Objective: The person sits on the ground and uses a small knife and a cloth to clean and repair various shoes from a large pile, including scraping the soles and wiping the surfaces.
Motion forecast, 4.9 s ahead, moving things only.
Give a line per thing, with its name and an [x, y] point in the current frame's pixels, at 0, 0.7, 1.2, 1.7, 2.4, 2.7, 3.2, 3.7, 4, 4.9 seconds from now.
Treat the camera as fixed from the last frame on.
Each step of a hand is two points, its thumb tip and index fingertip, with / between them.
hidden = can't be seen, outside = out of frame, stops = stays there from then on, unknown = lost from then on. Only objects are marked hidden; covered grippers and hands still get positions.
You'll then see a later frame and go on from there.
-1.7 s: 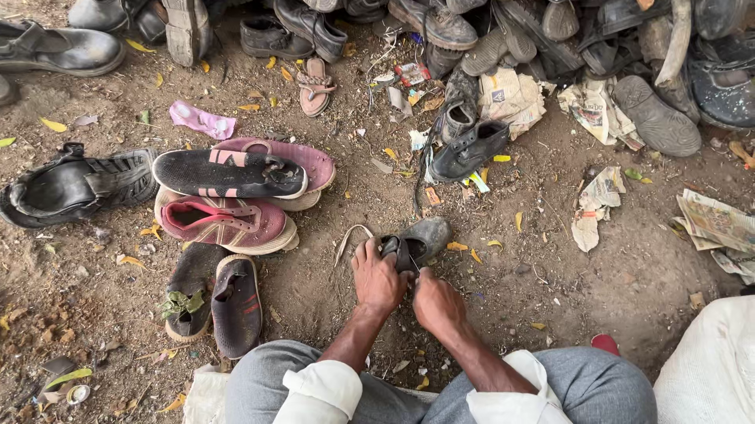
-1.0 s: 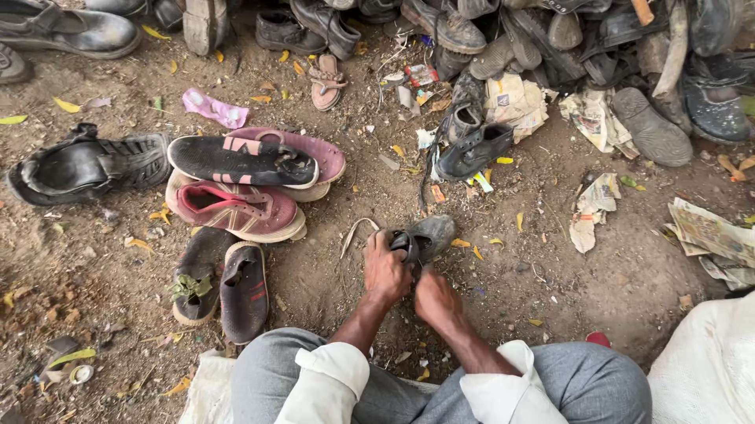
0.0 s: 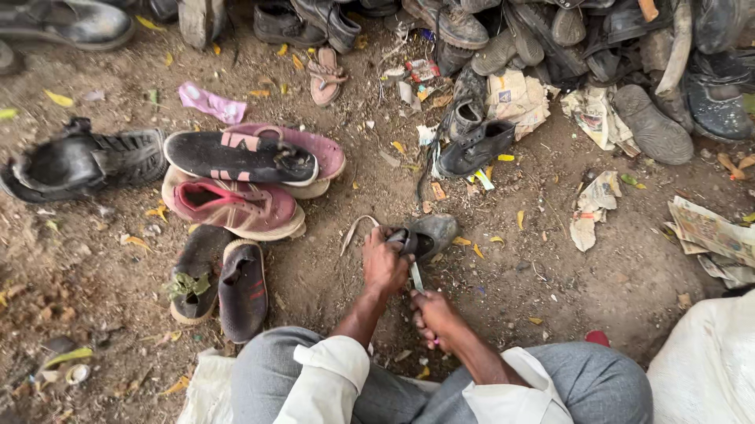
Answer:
small dusty black strap shoe: [425, 237] [424, 234] [420, 233] [420, 229] [419, 223] [414, 224] [382, 238] [379, 239] [373, 242] [379, 258]
small knife with pink handle: [420, 289] [409, 288] [410, 289] [425, 301] [408, 320] [418, 327] [423, 290] [418, 310] [410, 300] [408, 274]
left hand: [415, 259]/[407, 250] [413, 254]/[399, 247] [407, 272]/[395, 264] [420, 273]/[424, 270] [430, 265]/[427, 260] [439, 274]/[433, 275] [416, 279]/[419, 277] [421, 266]/[420, 259] [419, 255]/[418, 245] [392, 267]/[394, 262]
right hand: [417, 292]/[413, 305] [400, 298]/[397, 314] [405, 291]/[399, 302] [418, 285]/[414, 300] [407, 314]/[398, 322] [410, 291]/[406, 306] [421, 295]/[418, 311] [410, 311]/[406, 325] [407, 305]/[401, 314] [403, 282]/[404, 297]

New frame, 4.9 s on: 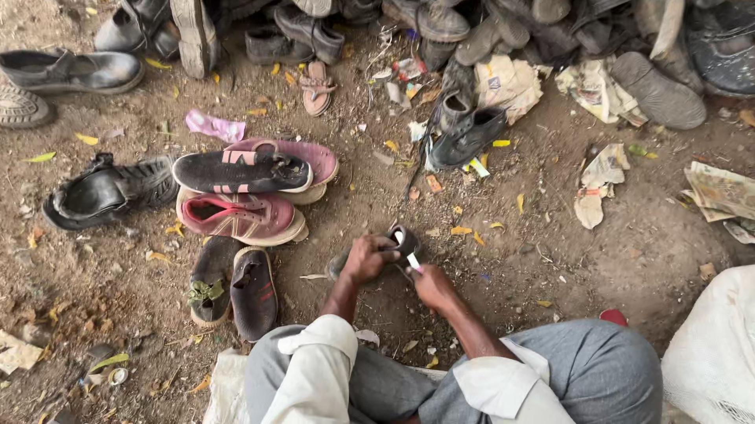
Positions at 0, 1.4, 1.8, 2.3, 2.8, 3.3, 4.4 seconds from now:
small dusty black strap shoe: [383, 249] [384, 253] [386, 250] [385, 248] [385, 248] [395, 248] [391, 220]
small knife with pink handle: [414, 263] [404, 289] [403, 288] [399, 292] [398, 298] [400, 276] [400, 307]
left hand: [396, 256]/[398, 251] [399, 254]/[396, 246] [401, 254]/[400, 248] [396, 245]/[394, 240] [396, 246]/[392, 236] [390, 277]/[386, 271] [394, 248]/[388, 251]
right hand: [410, 270]/[413, 284] [394, 288]/[400, 304] [400, 299]/[397, 297] [395, 300]/[395, 313] [394, 304]/[397, 317] [402, 276]/[406, 288] [400, 314]/[403, 333]

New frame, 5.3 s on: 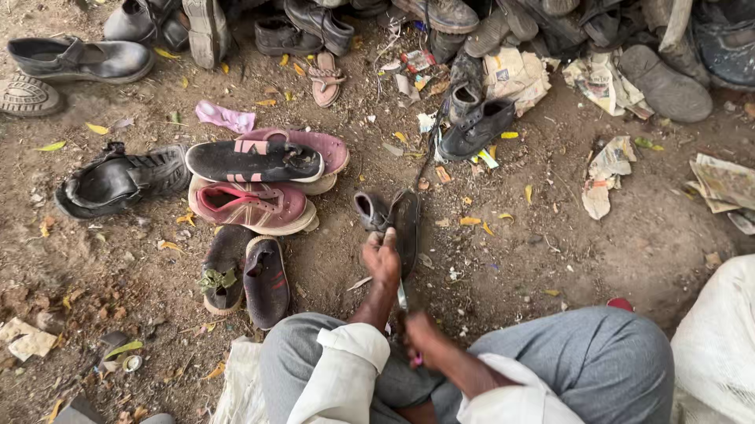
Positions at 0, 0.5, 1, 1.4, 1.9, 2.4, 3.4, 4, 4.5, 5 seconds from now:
small dusty black strap shoe: [377, 218] [371, 214] [369, 216] [369, 212] [350, 234] [342, 248] [349, 269] [346, 266] [368, 237] [388, 229]
small knife with pink handle: [403, 306] [418, 274] [415, 277] [422, 292] [415, 282] [412, 264] [404, 270] [391, 297] [406, 259] [401, 265]
dark shoe sole: [407, 233] [412, 248] [410, 254] [408, 258] [406, 263] [408, 256] [401, 242] [397, 248] [391, 239] [394, 237]
left hand: [389, 230]/[391, 236] [410, 253]/[409, 235] [424, 244]/[413, 243] [427, 240]/[415, 240] [412, 218]/[396, 224] [410, 246]/[403, 239] [393, 221]/[386, 222] [378, 208]/[381, 213] [363, 215]/[366, 218] [394, 219]/[385, 216]
right hand: [404, 310]/[402, 325] [418, 274]/[425, 288] [414, 275]/[422, 293] [416, 294]/[423, 312] [415, 291]/[413, 302] [413, 279]/[415, 287] [402, 279]/[405, 287] [386, 306]/[390, 325] [404, 272]/[405, 274] [402, 277]/[406, 285]

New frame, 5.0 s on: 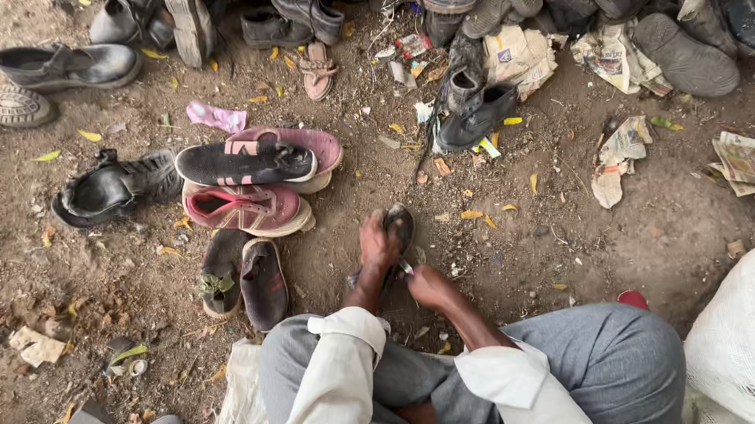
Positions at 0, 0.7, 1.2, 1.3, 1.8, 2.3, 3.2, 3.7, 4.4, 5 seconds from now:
small dusty black strap shoe: [392, 233] [369, 230] [405, 236] [405, 235] [406, 237] [407, 237] [411, 243] [416, 244] [402, 249] [328, 232]
small knife with pink handle: [407, 269] [422, 279] [448, 275] [446, 277] [441, 291] [443, 288] [437, 281] [443, 286] [434, 282] [422, 269]
dark shoe sole: [398, 241] [403, 253] [410, 252] [411, 251] [413, 254] [414, 252] hidden hidden [400, 269] [394, 266]
left hand: [397, 223]/[388, 220] [369, 213]/[363, 220] [411, 239]/[394, 228] [408, 238]/[391, 227] [408, 238]/[389, 226] [412, 240]/[392, 228] [416, 267]/[400, 227] [413, 267]/[405, 226] [407, 262]/[395, 235] [318, 225]/[307, 212]
right hand: [408, 281]/[413, 288] [428, 296]/[434, 298] [448, 285]/[449, 288] [445, 286]/[447, 292] [440, 295]/[437, 302] [442, 295]/[441, 281] [439, 290]/[435, 275] [443, 295]/[445, 277] [428, 281]/[420, 272] [434, 288]/[432, 268]

